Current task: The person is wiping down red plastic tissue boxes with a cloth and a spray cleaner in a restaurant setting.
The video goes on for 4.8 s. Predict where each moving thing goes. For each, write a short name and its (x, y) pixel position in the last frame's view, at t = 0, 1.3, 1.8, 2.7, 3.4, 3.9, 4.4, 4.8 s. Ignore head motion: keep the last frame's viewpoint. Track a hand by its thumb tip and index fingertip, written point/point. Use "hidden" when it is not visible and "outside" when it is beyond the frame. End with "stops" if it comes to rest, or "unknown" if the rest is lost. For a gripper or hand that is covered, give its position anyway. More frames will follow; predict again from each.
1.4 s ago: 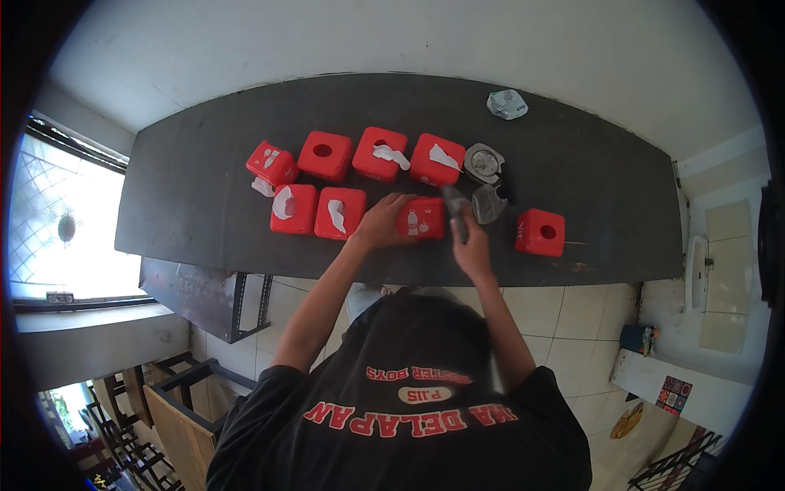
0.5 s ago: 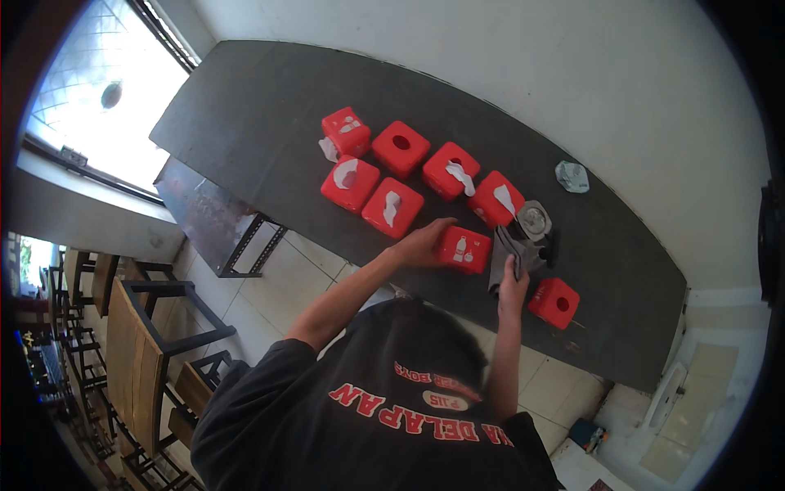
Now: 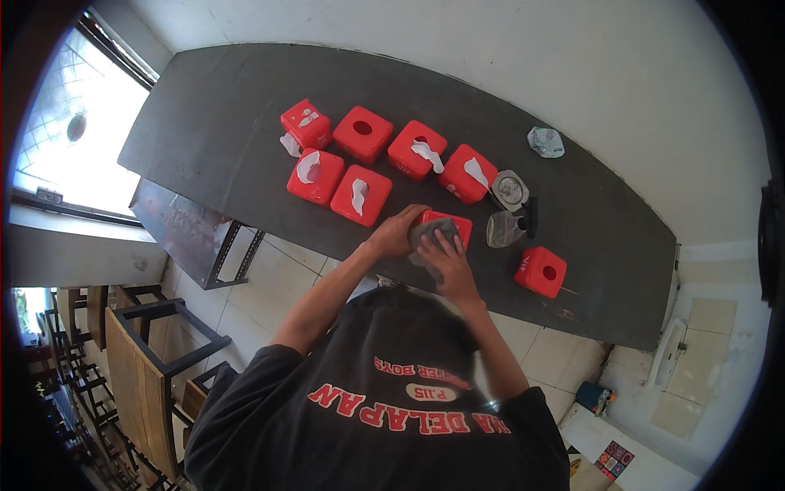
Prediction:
red plastic tissue box: (446, 231) (431, 231) (435, 232) (426, 230) (414, 229) (430, 234) stops
gray cleaning cloth: (433, 239) (488, 243) (452, 251) (444, 241) (434, 222) (439, 265) (486, 228) (449, 244)
right hand: (437, 266)/(424, 244) (493, 244)/(491, 239) (454, 280)/(444, 251) (449, 275)/(434, 255) (431, 249)/(423, 226) (437, 287)/(428, 272) (483, 232)/(485, 221) (445, 268)/(439, 246)

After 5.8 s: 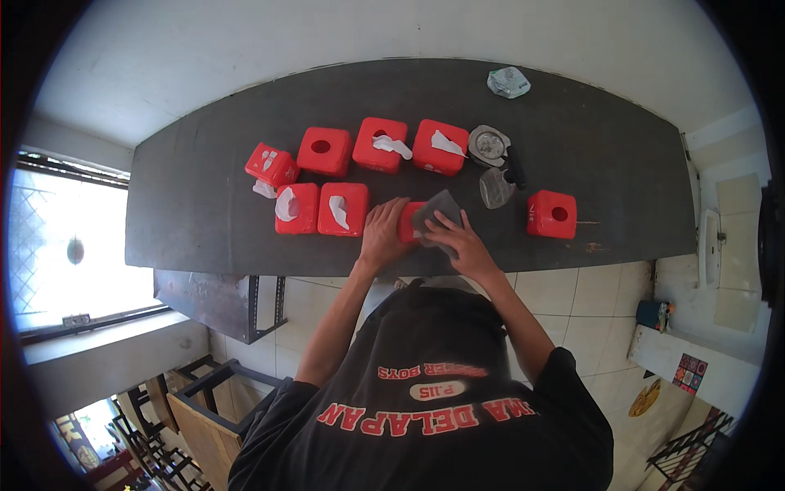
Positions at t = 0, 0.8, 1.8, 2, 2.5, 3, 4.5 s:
red plastic tissue box: (416, 222) (435, 211) (426, 217) (428, 213) (420, 215) (422, 213) (427, 216)
gray cleaning cloth: (437, 215) (413, 210) (438, 203) (446, 218) (457, 188) (433, 225) (465, 198)
left hand: (418, 241)/(405, 199) (413, 243)/(398, 202) (424, 232)/(411, 181) (423, 232)/(416, 186) (417, 241)/(392, 189) (414, 234)/(400, 193) (420, 238)/(403, 194)
right hand: (447, 252)/(425, 236) (425, 241)/(403, 227) (443, 217)/(441, 198) (453, 246)/(438, 229) (460, 197)/(464, 183) (443, 249)/(427, 238) (466, 209)/(469, 195)

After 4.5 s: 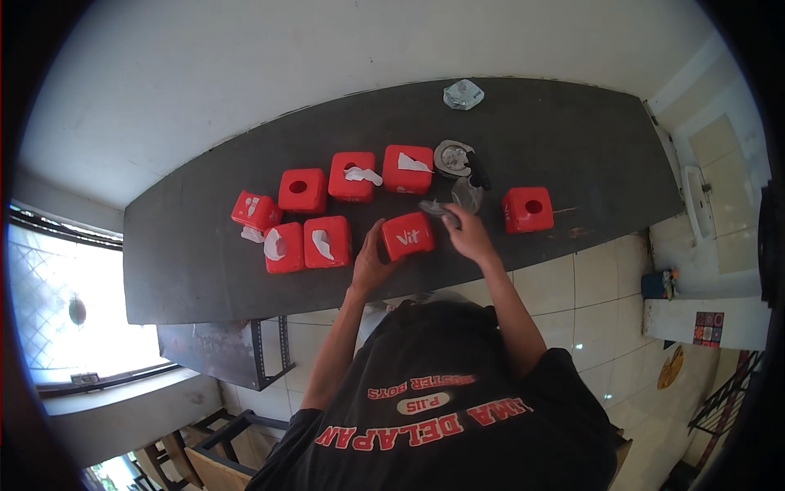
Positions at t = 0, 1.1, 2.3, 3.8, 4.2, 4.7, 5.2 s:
red plastic tissue box: (407, 236) (401, 243) (391, 241) (392, 244) (411, 238) (480, 237) (541, 195)
gray cleaning cloth: (439, 211) (414, 222) (399, 257) hidden hidden hidden (450, 248)
left hand: (404, 258)/(381, 218) (399, 260)/(388, 220) (389, 261)/(358, 224) (370, 247)/(372, 244) (386, 255)/(384, 247) (457, 265)/(446, 232) (528, 206)/(518, 189)
right hand: (442, 221)/(442, 208) (425, 226)/(424, 216) (417, 281)/(398, 277) (415, 241)/(415, 231) (434, 246)/(439, 238) (497, 252)/(505, 235) (559, 204)/(560, 190)

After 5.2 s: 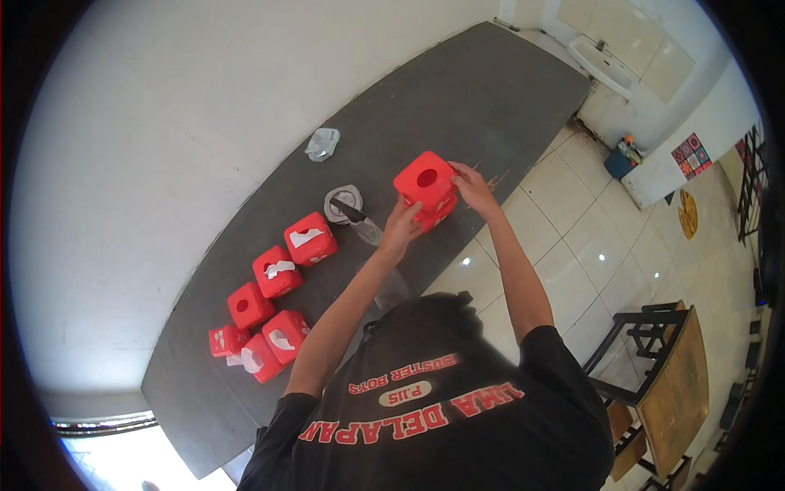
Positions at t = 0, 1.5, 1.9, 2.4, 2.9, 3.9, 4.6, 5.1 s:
gray cleaning cloth: (392, 290) (392, 290) (392, 290) (392, 290) (392, 290) (383, 265) (320, 273) (341, 286)
red plastic tissue box with white tissue: (286, 335) (286, 335) (286, 335) (290, 334) (315, 316) (333, 293) stops
left hand: (417, 201)/(407, 191) (321, 328)/(314, 322) (295, 355)/(277, 351) (311, 361)/(283, 354) (326, 338)/(312, 327) (338, 333)/(319, 322) (345, 310)/(303, 285) (346, 311)/(303, 291)
right hand: (452, 176)/(447, 162) (357, 305)/(355, 300) (320, 321)/(308, 304) (309, 341)/(307, 308) (336, 323)/(332, 293) (386, 287)/(390, 267) (335, 277)/(327, 262) (367, 297)/(340, 288)

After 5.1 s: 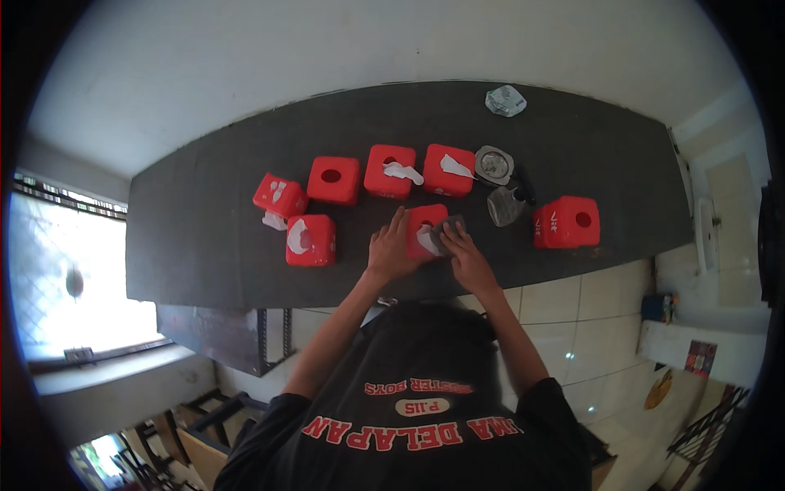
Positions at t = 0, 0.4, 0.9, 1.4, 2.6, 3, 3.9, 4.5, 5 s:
gray cleaning cloth: (449, 234) (481, 229) (439, 210) (454, 246) (454, 226) (454, 223) (443, 217) (459, 238) (450, 257)
left hand: (429, 257)/(403, 209) (425, 261)/(403, 209) (429, 259)/(401, 208) (435, 263)/(402, 216) (430, 265)/(406, 214) (419, 262)/(423, 206) (415, 268)/(411, 216) (427, 270)/(404, 212) (415, 260)/(418, 205)
right hand: (455, 259)/(441, 234) (480, 233)/(473, 218) (456, 228)/(435, 215) (466, 263)/(455, 243) (467, 246)/(450, 225) (461, 248)/(446, 229) (454, 236)/(438, 221) (470, 250)/(459, 233) (444, 278)/(429, 268)

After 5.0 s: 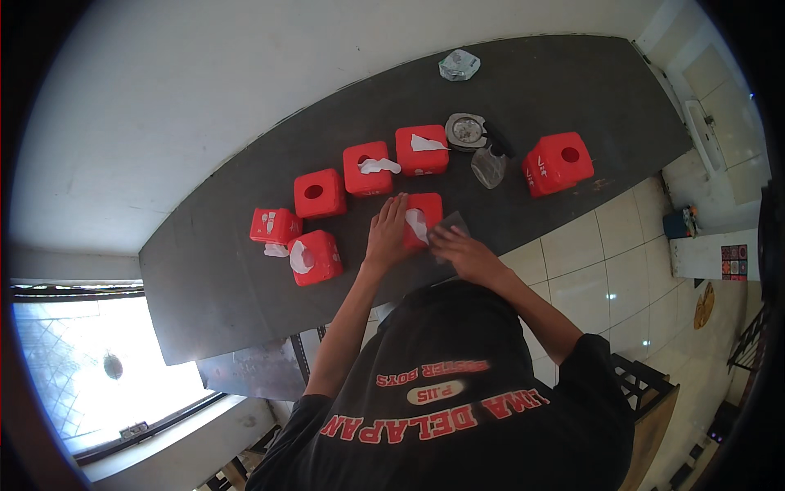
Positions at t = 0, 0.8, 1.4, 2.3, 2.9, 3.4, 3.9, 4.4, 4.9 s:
gray cleaning cloth: (450, 233) (445, 237) (443, 223) (419, 210) (440, 205) (409, 250) (453, 206) (444, 197) (403, 218)
red plastic tissue box with white tissue: (422, 221) (422, 222) (412, 236) (404, 230) (414, 235) (417, 216) (411, 228) (409, 224) (393, 215)
left hand: (419, 247)/(403, 193) (423, 247)/(402, 197) (414, 241)/(382, 208) (409, 254)/(386, 209) (413, 264)/(385, 216) (412, 254)/(387, 209) (412, 261)/(384, 214) (412, 255)/(375, 207) (404, 241)/(367, 204)
right hand: (451, 256)/(433, 251) (452, 261)/(434, 259) (451, 219)/(444, 197) (436, 220)/(419, 191) (459, 230)/(427, 204) (430, 257)/(398, 253) (459, 221)/(441, 197) (442, 205)/(436, 190) (424, 240)/(398, 209)

